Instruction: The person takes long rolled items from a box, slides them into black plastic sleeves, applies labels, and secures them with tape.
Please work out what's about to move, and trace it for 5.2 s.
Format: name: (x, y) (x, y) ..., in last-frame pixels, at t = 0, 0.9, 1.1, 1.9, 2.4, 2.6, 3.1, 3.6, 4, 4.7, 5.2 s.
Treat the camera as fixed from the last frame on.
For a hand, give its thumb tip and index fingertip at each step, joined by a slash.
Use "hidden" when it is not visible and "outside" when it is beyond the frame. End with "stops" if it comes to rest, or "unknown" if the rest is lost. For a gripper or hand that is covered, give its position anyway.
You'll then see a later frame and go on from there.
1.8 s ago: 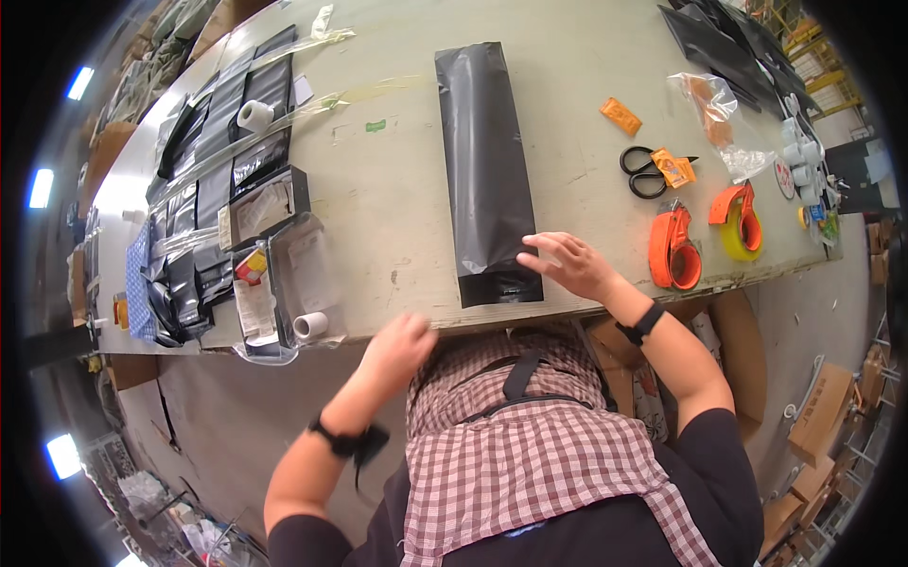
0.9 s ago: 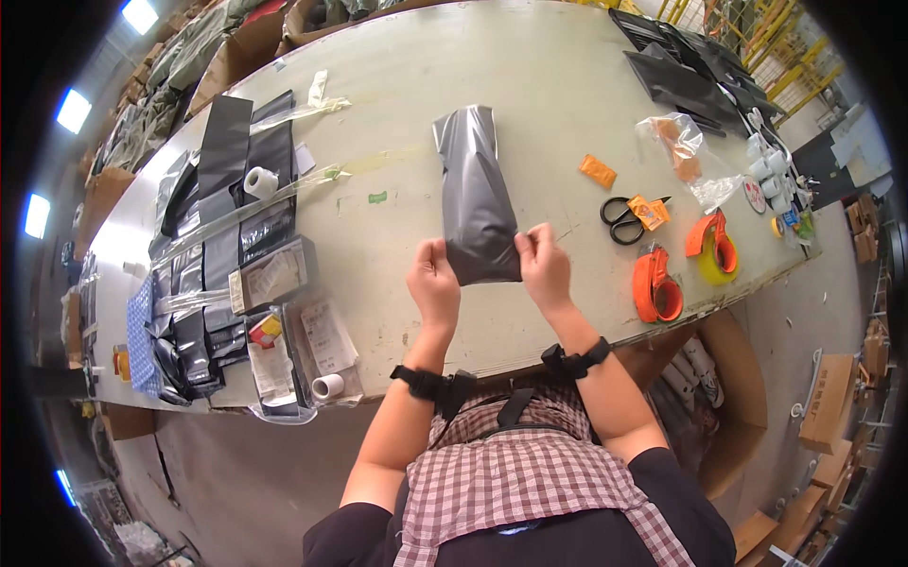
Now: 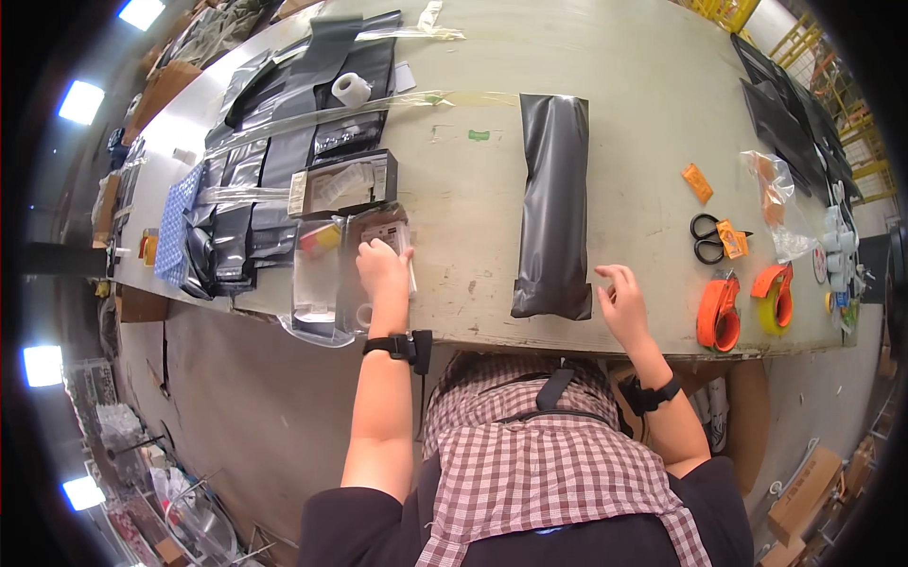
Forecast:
short black plastic-sleeved package: (555, 206) (555, 206) (555, 206) (555, 206) (555, 206) (555, 206) (555, 206) (558, 194) (552, 274) (538, 278) (519, 281)
white printed shipping label: (390, 248) (536, 246) (540, 244) (539, 239) (539, 266) (538, 268) (570, 192) (550, 189) (540, 291) (537, 284) (517, 283)
orange tape dispenser with green-printed tape: (718, 313) (718, 313) (718, 313) (718, 313) (718, 313) (718, 313) (718, 313) (718, 313) (689, 303) (594, 415) (548, 393)
left hand: (401, 245)/(386, 243) (518, 297)/(519, 295) (515, 297)/(516, 295) (519, 289)/(520, 289) (525, 284)/(520, 288) (522, 298)/(517, 300) (349, 466)/(343, 465) (565, 218)/(568, 176) (559, 313)/(540, 254) (432, 349)/(434, 344) (491, 353)/(476, 344)
right hand: (601, 287)/(600, 264) (555, 230)/(564, 241) (556, 228)/(569, 242) (554, 225)/(566, 240) (534, 284)/(529, 284) (550, 281)/(544, 285) (599, 219)/(571, 192) (621, 278)/(614, 257) (667, 337)/(681, 333) (614, 438)/(609, 419) (549, 405)/(566, 394)

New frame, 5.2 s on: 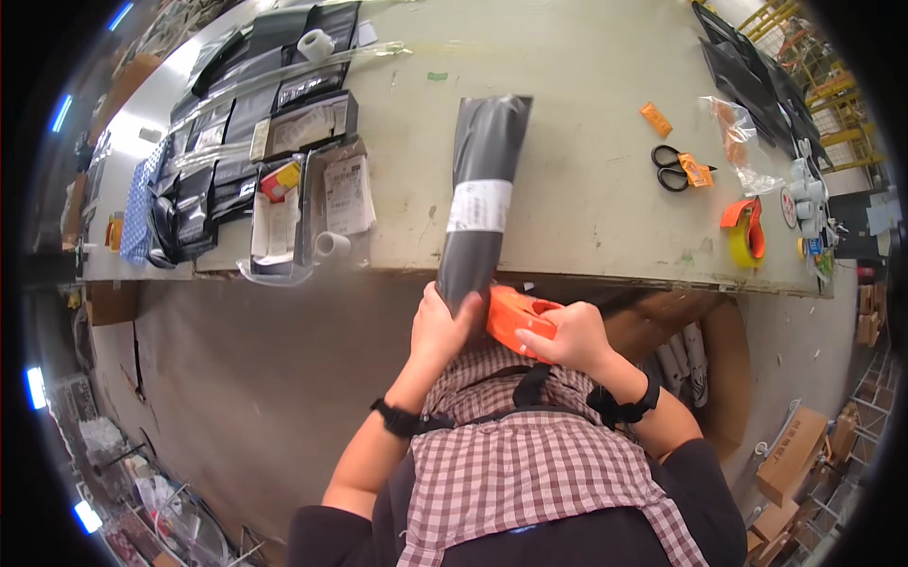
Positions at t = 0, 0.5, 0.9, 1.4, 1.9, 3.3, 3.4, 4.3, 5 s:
short black plastic-sleeved package: (481, 206) (428, 195) (492, 209) (493, 194) (529, 132) hidden hidden hidden hidden
orange tape dispenser with green-printed tape: (521, 320) (490, 321) (537, 323) (679, 232) stops
left hand: (457, 284)/(441, 283) (396, 281)/(406, 287) (434, 286)/(447, 294) (486, 280)/(498, 299) (450, 268)/(449, 263) (528, 251)/(548, 219) (587, 286)/(603, 256) (612, 302)/(638, 272) (629, 321)/(643, 323)
right hand: (523, 332)/(540, 324) (517, 327)/(520, 329) (548, 312)/(562, 321) (560, 277)/(583, 250) (591, 215)/(586, 175) (607, 413)/(602, 407) (615, 431)/(610, 425) (601, 382)/(598, 374) (672, 417)/(665, 411)

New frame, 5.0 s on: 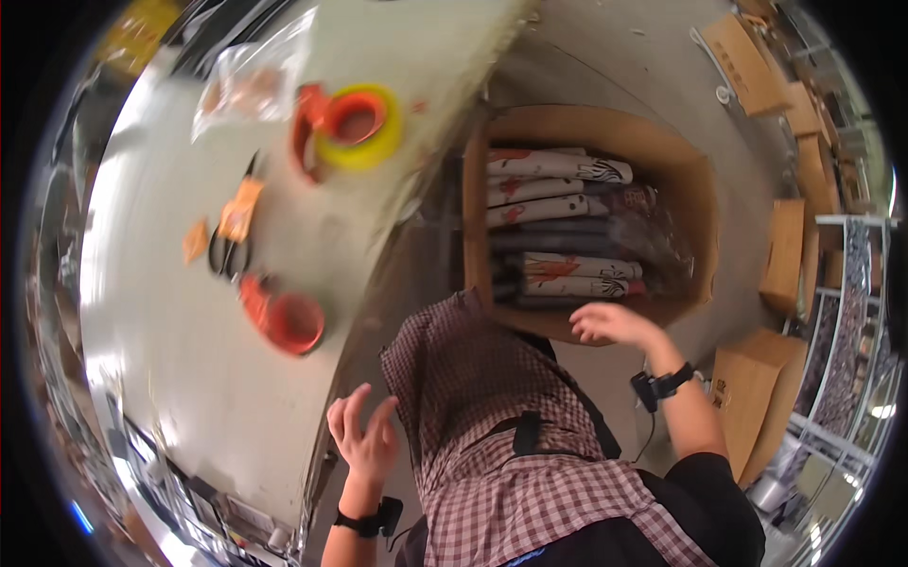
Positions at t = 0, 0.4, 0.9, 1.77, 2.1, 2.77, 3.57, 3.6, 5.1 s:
white rolled mat with animal print: (553, 169) (553, 169) (564, 178) (448, 389) (234, 424) (204, 371) (160, 507) (160, 507) (374, 357)
long grey-black plastic sleeve: hidden hidden hidden hidden hidden hidden outside outside (167, 340)
left hand: (384, 405)/(394, 389) (520, 212)/(518, 190) (508, 184)/(515, 150) (442, 501)/(427, 431) (363, 523)/(343, 493) (237, 540)/(216, 536) outside outside (237, 396)/(207, 381)
right hand: (584, 315)/(574, 312) (623, 297)/(615, 296) (625, 426)/(618, 425) (479, 420)/(447, 365) (250, 408)/(230, 354) (257, 380)/(213, 363) outside outside (366, 473)/(382, 431)

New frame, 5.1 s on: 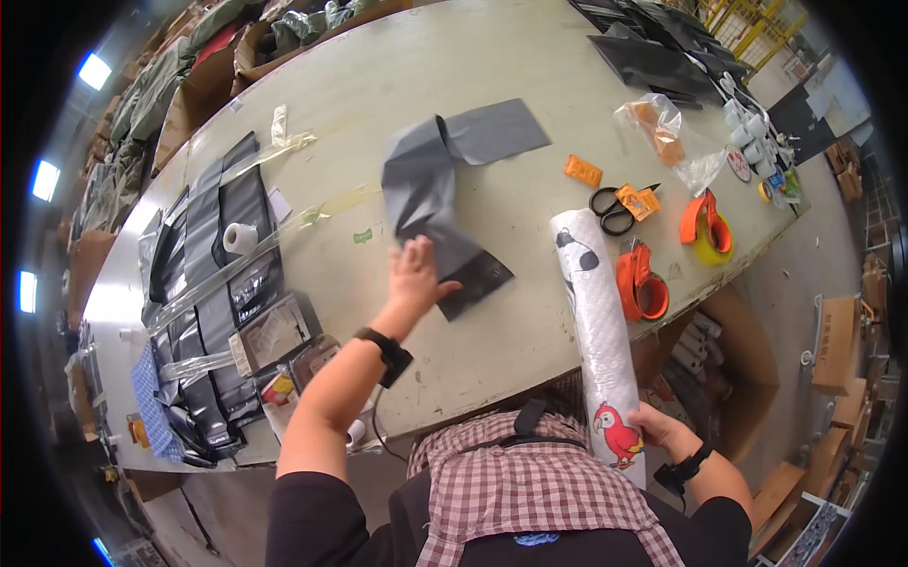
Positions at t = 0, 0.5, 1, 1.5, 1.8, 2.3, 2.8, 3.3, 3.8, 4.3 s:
white rolled mat with animal print: (603, 347) (552, 370) (541, 378) (532, 355) (452, 304) (450, 315) (500, 366) hidden hidden hidden
long grey-black plastic sleeve: (423, 170) (416, 170) (411, 172) (411, 150) (383, 138) (366, 155) (416, 236) (424, 228) (405, 228) (405, 228)
left hand: (451, 276)/(434, 237) (452, 244)/(448, 238) (446, 243)/(441, 240) (414, 255)/(411, 258) (384, 221)/(380, 220) (386, 254)/(385, 253) (460, 360)/(462, 356) (481, 368)/(473, 374) (293, 389)/(285, 399) (314, 401)/(307, 404)
right hand: (632, 409)/(601, 396) (596, 431)/(586, 395) (586, 425)/(562, 405) (575, 369)/(548, 385) (473, 311)/(484, 314) (440, 230)/(445, 229) (530, 342)/(527, 343) (479, 345)/(487, 348) (486, 354)/(472, 336) (489, 364)/(472, 345)

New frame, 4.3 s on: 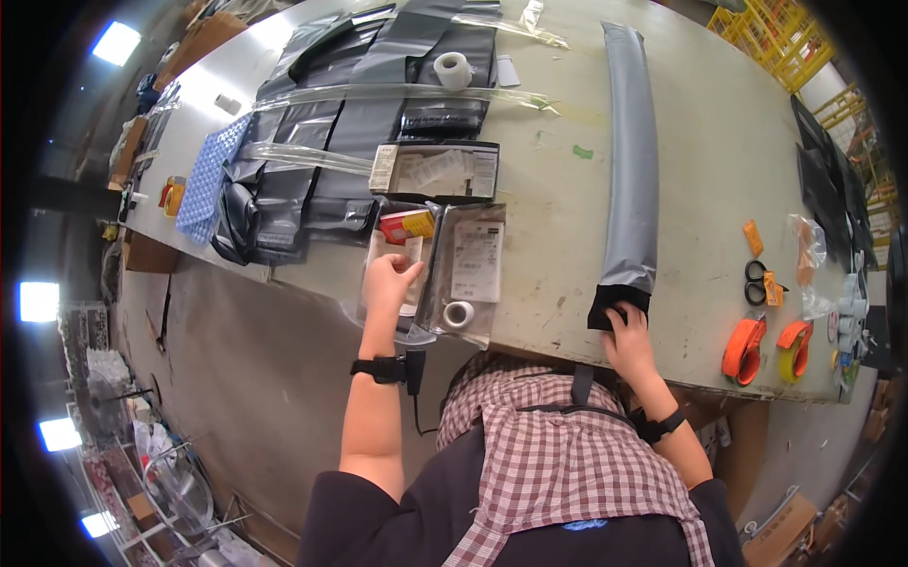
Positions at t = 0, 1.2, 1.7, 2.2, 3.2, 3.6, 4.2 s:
small white paper slip: (397, 262) (567, 340) (568, 340) (572, 381) (616, 304) hidden hidden
red and yellow card: (407, 224) (416, 223) (415, 224) (521, 322) (608, 297) (624, 295) hidden
left hand: (418, 261)/(404, 260) (411, 227)/(409, 217) (409, 227)/(407, 218) (521, 291)/(534, 280) (612, 277)/(607, 279) (613, 278)/(608, 280) (619, 278)/(613, 278)
right hand: (609, 332)/(610, 307) (585, 330)/(583, 327) (584, 330)/(584, 328) (593, 347)/(592, 340) (619, 293)/(608, 285) (618, 277)/(610, 271) (620, 270)/(618, 278)

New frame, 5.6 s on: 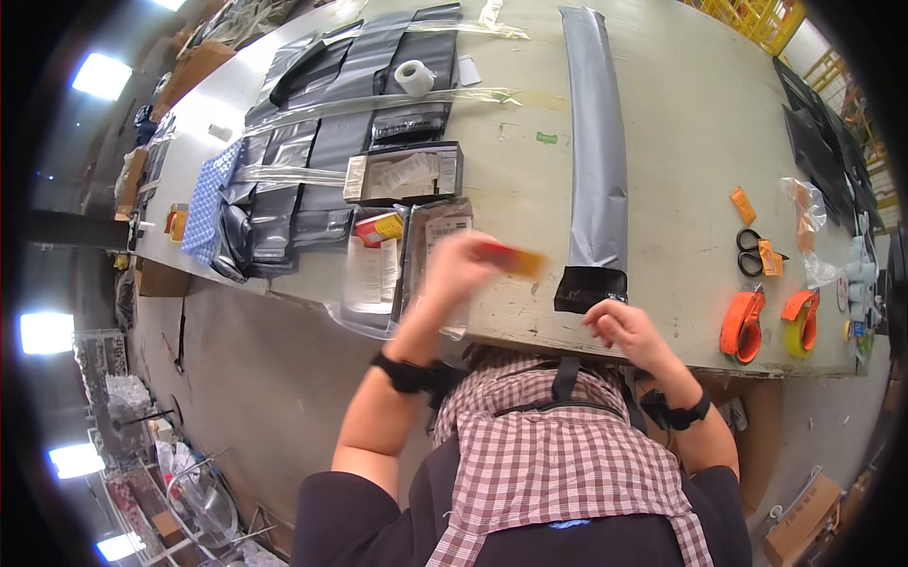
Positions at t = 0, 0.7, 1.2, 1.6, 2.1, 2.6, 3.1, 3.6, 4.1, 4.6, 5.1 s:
long grey-black plastic sleeve: (599, 156) (599, 156) (599, 156) (599, 156) (596, 154) (598, 161) (595, 162) (599, 167) (603, 127) (584, 178) (585, 194)
red and yellow card: (511, 259) (356, 231) (360, 234) (364, 229) (375, 227) stops
small orange packet: (768, 257) (768, 257) (781, 256) (596, 299) (600, 276) hidden hidden hidden hidden hidden hidden
left hand: (492, 260)/(494, 248) (348, 239)/(339, 224) (344, 230)/(340, 227) (349, 233)/(344, 228) (574, 284)/(554, 264) (557, 280)/(545, 278) (603, 294)/(601, 287) (457, 401)/(466, 391) (577, 187)/(572, 201) (547, 266)/(540, 259) (447, 246)/(443, 250)
right hand: (600, 312)/(592, 320) (765, 290)/(764, 292) (774, 258)/(770, 265) (600, 307)/(590, 312) (608, 266)/(597, 265) (624, 274)/(623, 267) (611, 281)/(602, 294) (639, 283)/(627, 272) (647, 205)/(644, 211) (609, 271)/(610, 262) (628, 279)/(621, 276)

